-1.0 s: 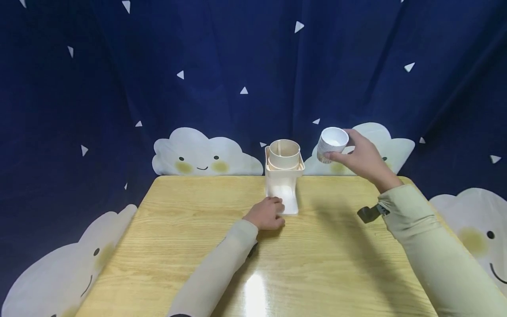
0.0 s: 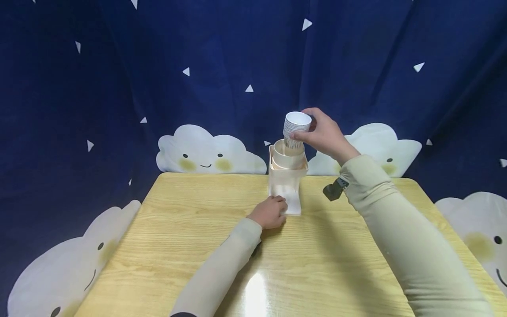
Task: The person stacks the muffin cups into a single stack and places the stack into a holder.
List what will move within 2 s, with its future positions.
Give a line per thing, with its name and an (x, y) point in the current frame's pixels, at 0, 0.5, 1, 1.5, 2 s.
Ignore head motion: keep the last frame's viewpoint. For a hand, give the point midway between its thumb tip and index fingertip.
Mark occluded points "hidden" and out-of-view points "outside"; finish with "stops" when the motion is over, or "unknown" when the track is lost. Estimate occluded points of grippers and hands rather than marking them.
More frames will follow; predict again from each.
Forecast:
stack of white muffin cups: (297, 129) (296, 131) (294, 134) (290, 139) (289, 144)
right hand: (300, 124) (299, 125) (294, 128) (291, 136) (290, 142)

